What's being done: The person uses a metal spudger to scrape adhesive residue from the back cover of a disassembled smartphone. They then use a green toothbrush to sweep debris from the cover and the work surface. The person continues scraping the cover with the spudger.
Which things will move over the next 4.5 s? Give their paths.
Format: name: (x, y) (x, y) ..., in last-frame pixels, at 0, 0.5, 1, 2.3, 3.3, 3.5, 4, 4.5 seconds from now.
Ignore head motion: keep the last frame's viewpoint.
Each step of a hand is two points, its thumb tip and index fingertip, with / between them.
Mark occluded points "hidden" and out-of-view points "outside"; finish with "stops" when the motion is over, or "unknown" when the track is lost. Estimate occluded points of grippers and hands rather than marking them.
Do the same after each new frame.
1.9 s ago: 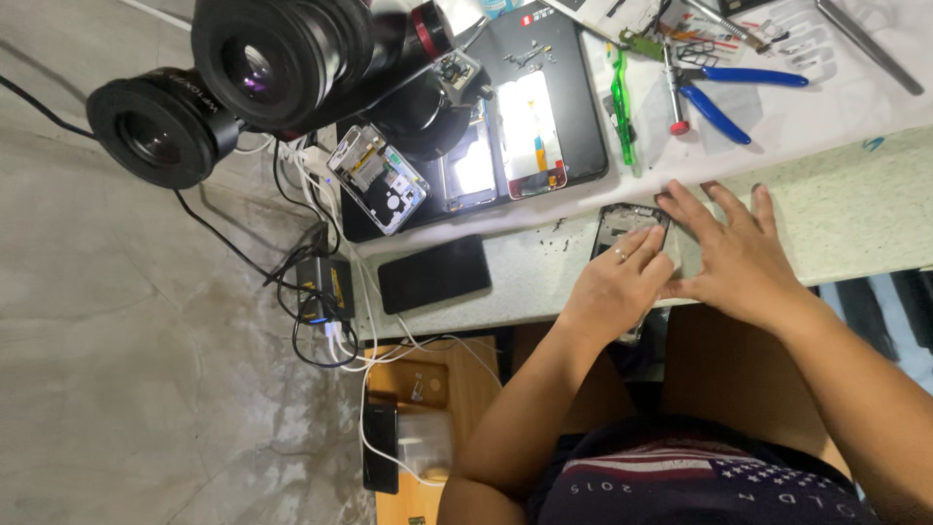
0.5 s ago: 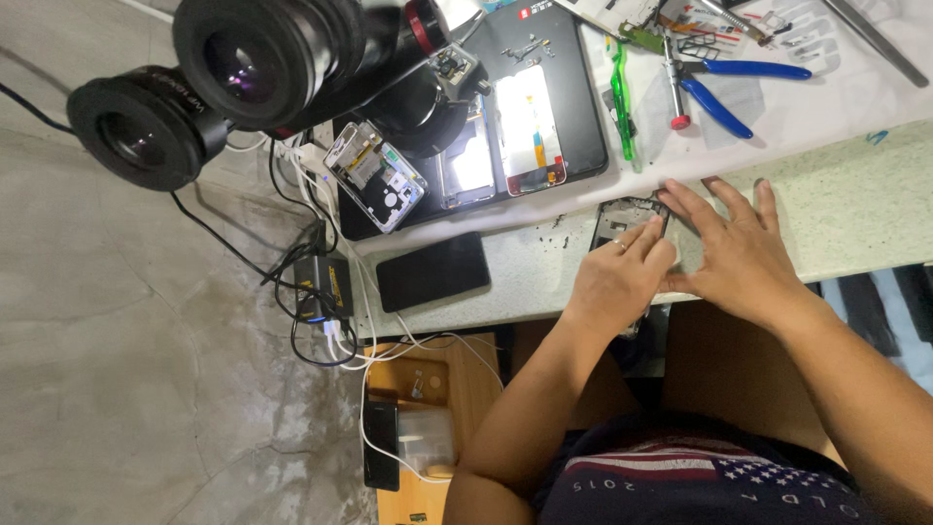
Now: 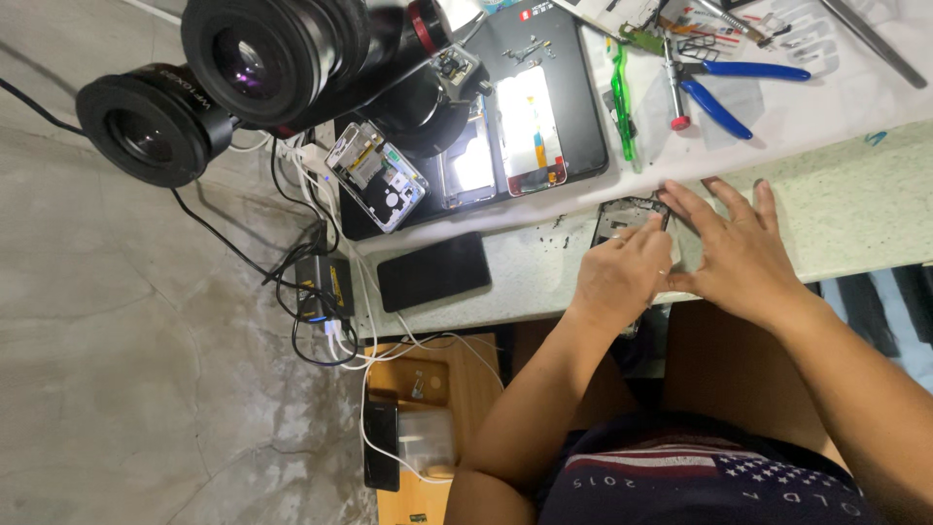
black and silver phone back cover: (624, 264) (621, 263) (622, 263) (613, 264) (670, 232) (673, 242) (704, 237) (709, 234)
thin metal spudger: hidden hidden hidden (604, 347) (595, 324) (597, 320) (571, 290) (616, 327)
left hand: (667, 260)/(658, 249) (664, 245)/(659, 246) (660, 251)/(653, 251) (626, 327)/(626, 317) (613, 314)/(610, 308) (614, 311)/(612, 303) (598, 271)/(590, 261) (638, 305)/(632, 298)
right hand: (657, 287)/(672, 186) (659, 285)/(675, 186) (657, 287)/(678, 185) (651, 265)/(657, 203) (684, 295)/(728, 274) (680, 286)/(710, 225) (687, 232)/(712, 200) (703, 227)/(751, 183)

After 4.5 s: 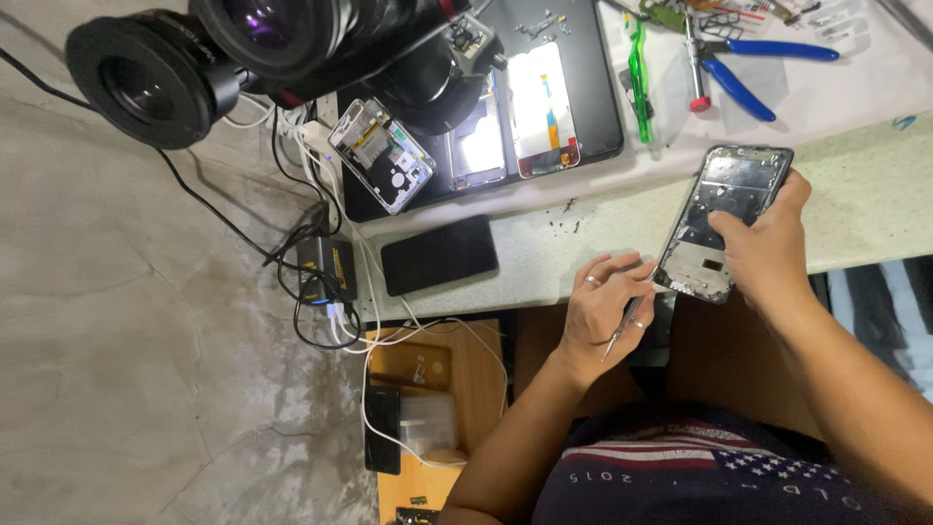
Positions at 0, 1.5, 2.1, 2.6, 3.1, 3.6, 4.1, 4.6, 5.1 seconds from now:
thin metal spudger: (627, 316) (650, 306) (678, 261) (684, 251) (694, 230) (687, 239) (684, 243) (662, 284) (691, 227)
left hand: (650, 294)/(644, 287) (665, 298)/(662, 288) (684, 253)/(688, 239) (690, 243)/(696, 224) (702, 208)/(704, 186) (696, 221)/(701, 193) (695, 228)/(699, 201) (674, 274)/(672, 259) (702, 207)/(706, 189)
right hand: (718, 216)/(769, 172) (716, 217)/(768, 170) (716, 218)/(769, 174) (717, 221)/(767, 176) (713, 218)/(762, 176) (712, 220)/(764, 176) (707, 235)/(757, 194) (709, 231)/(758, 187) (714, 236)/(761, 193)

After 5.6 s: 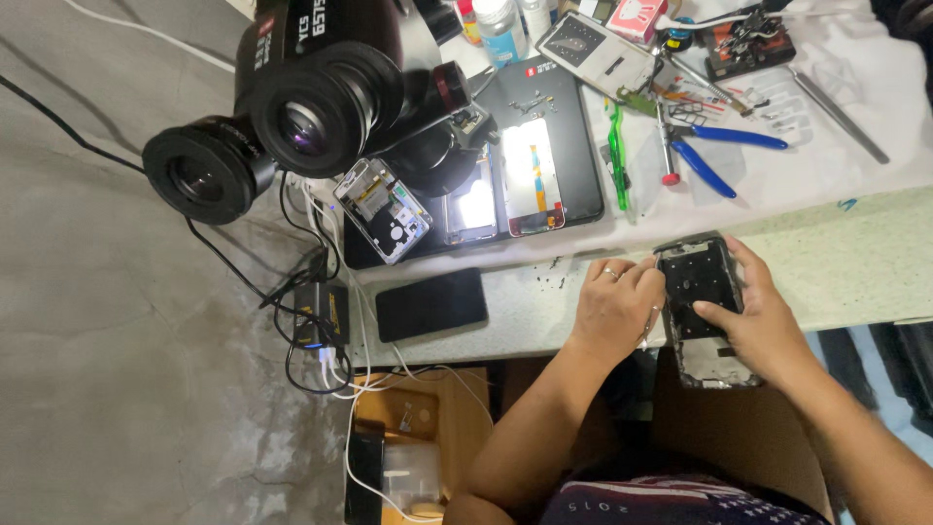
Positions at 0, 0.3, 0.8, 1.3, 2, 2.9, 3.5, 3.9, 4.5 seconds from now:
thin metal spudger: (649, 311) (645, 306) (633, 307) (634, 310) (627, 306) stops
left hand: (655, 296)/(653, 289) (652, 295)/(653, 283) (643, 290)/(646, 283) (640, 309)/(642, 291) (630, 302)/(633, 300) (631, 307)/(638, 300) (619, 308)/(624, 302) stops
right hand: (699, 309)/(730, 241) (693, 309)/(722, 237) (700, 307)/(713, 237) (697, 304)/(714, 231) (701, 307)/(708, 240) stops

